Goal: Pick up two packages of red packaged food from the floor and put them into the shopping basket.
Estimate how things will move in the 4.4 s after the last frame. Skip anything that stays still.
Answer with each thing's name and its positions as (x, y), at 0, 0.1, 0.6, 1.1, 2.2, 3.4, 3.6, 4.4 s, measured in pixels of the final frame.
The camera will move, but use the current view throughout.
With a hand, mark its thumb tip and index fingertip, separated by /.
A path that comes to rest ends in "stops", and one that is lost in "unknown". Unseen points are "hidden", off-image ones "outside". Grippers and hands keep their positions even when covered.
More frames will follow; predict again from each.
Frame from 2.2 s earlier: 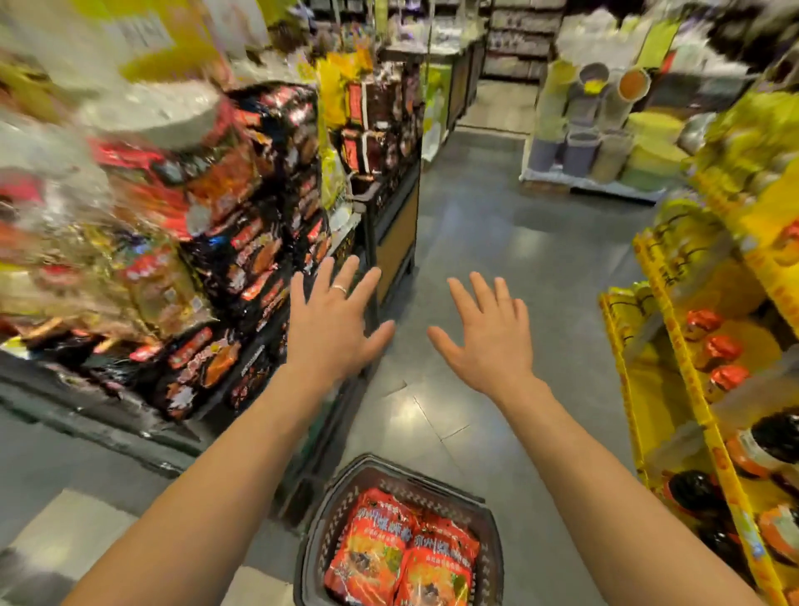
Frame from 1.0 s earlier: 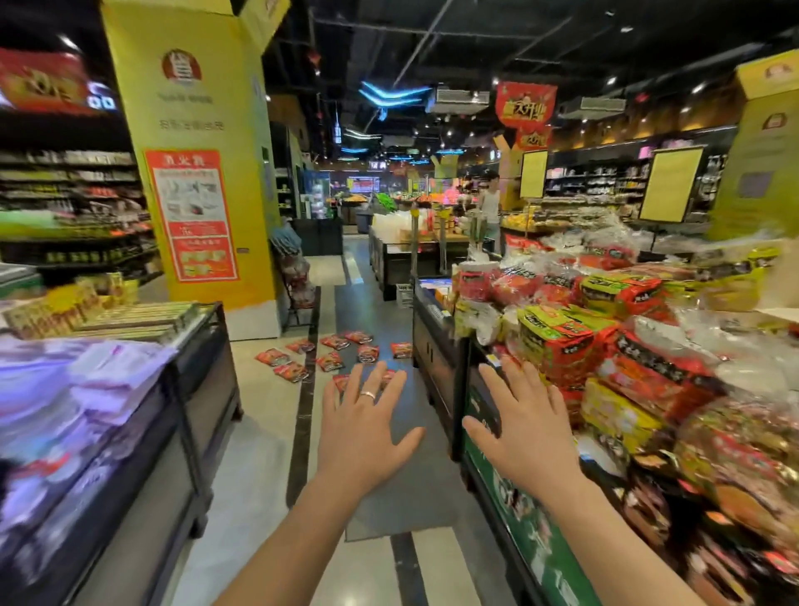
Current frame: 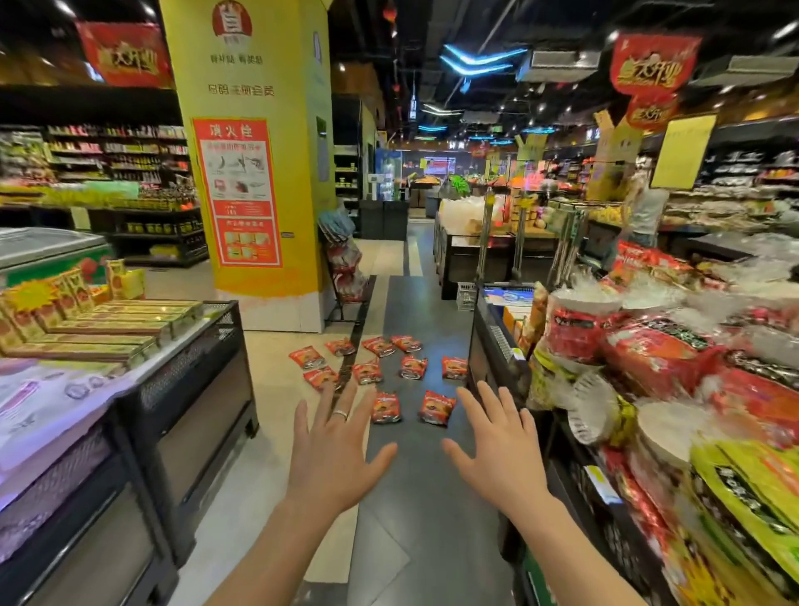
red noodle package: (437, 409) (437, 409) (437, 409) (437, 409) (437, 409) (434, 408) (424, 407) (424, 396)
left hand: (395, 443)/(372, 394) (391, 410)/(372, 372) (394, 313)/(386, 292) (412, 284)/(403, 267) (418, 303)/(412, 305) (403, 404)/(395, 401) (408, 399)/(402, 395) (399, 387)/(392, 391)
right hand: (442, 434)/(459, 384) (433, 401)/(450, 364) (422, 314)/(434, 289) (434, 288)/(444, 274) (432, 311)/(439, 308) (424, 407)/(434, 403) (423, 402)/(433, 398) (422, 389)/(426, 391)

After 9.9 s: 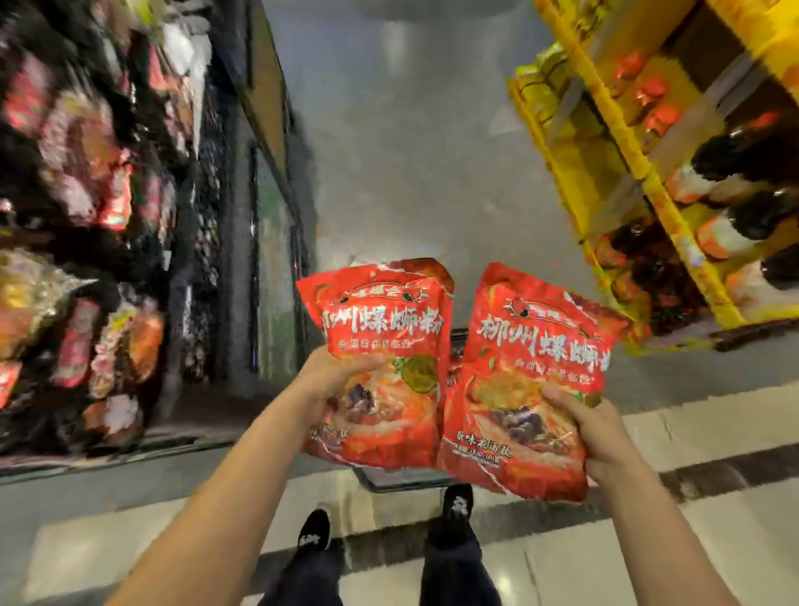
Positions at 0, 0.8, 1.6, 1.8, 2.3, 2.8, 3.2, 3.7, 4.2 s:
red noodle package: (380, 365) (404, 410) (402, 410) (401, 410) (405, 417) (405, 417) hidden hidden hidden
red noodle package: (527, 384) (471, 400) (464, 404) (463, 405) (467, 411) (467, 411) hidden hidden hidden
left hand: (389, 358)/(378, 344) (413, 406)/(405, 403) (427, 414)/(417, 391) (426, 414)/(415, 391) (427, 398)/(413, 379) (432, 278)/(396, 243) unknown
right hand: (540, 399)/(541, 383) (467, 397)/(474, 389) (441, 412)/(453, 388) (441, 415)/(453, 388) (452, 387)/(462, 370) (452, 275)/(463, 225) outside unknown

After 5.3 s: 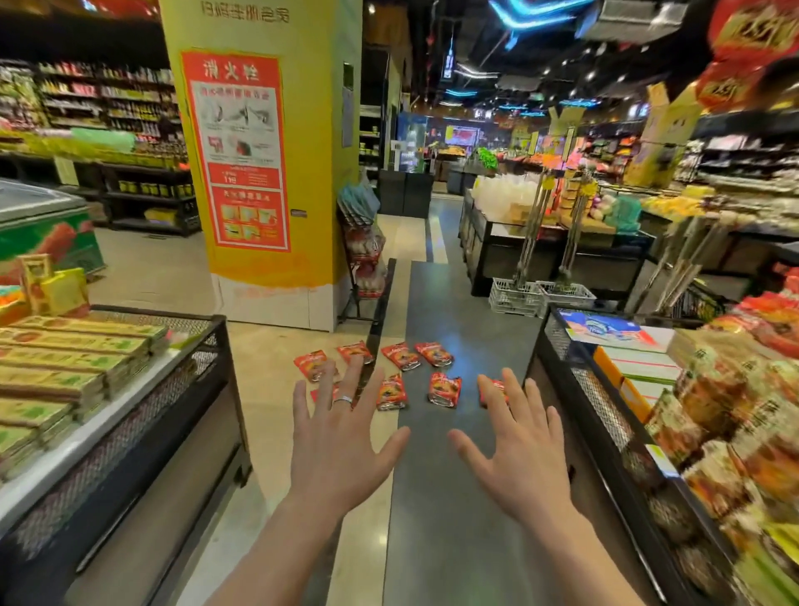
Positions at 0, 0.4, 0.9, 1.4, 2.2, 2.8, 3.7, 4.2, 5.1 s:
red noodle package: (444, 390) (444, 390) (444, 390) (444, 390) (444, 390) (444, 390) (459, 390) (462, 381) (474, 227)
red noodle package: (489, 391) (489, 391) (489, 391) (489, 391) (489, 391) (489, 391) (492, 391) (490, 381) (508, 233)
left hand: (405, 427)/(378, 375) (416, 341)/(402, 310) (469, 282)/(456, 269) (481, 273)/(473, 265) (482, 277)/(473, 277) (462, 357)/(453, 354) (465, 382)/(448, 384) (466, 375)/(462, 377) (478, 222)/(469, 227)
right hand: (457, 431)/(480, 374) (444, 339)/(463, 319) (482, 286)/(491, 276) (492, 274)/(502, 271) (496, 282)/(502, 282) (485, 362)/(491, 360) (490, 388)/(503, 390) (486, 379)/(489, 380) (508, 233)/(512, 233)

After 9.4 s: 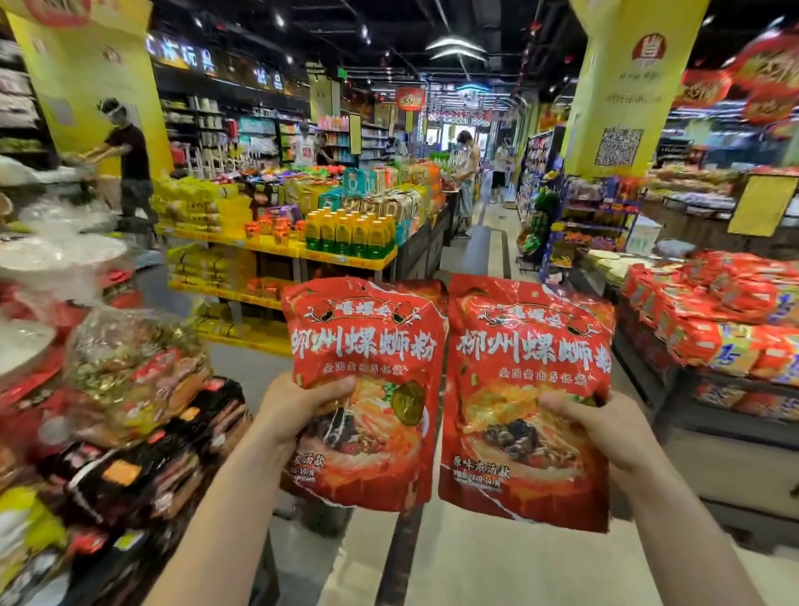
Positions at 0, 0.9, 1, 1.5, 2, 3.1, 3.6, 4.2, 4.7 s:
red noodle package: (363, 392) (339, 309) (328, 320) (297, 385) (322, 450) (320, 476) (323, 477) (323, 477) hidden
red noodle package: (528, 401) (402, 291) (387, 294) (343, 340) (341, 401) (344, 429) (346, 431) (346, 431) hidden
left hand: (366, 390)/(344, 374) (345, 298)/(326, 307) (336, 304)/(314, 318) (300, 359)/(290, 381) (317, 427)/(313, 438) (327, 448)/(310, 449) (319, 436)/(304, 440) (287, 332)/(265, 338) (280, 297)/(243, 297)
right hand: (539, 398)/(553, 387) (405, 281)/(406, 284) (391, 281)/(390, 286) (342, 331)/(343, 330) (336, 393)/(337, 394) (330, 431)/(324, 426) (329, 428)/(320, 420) (294, 324)/(279, 320) (286, 276)/(252, 270)

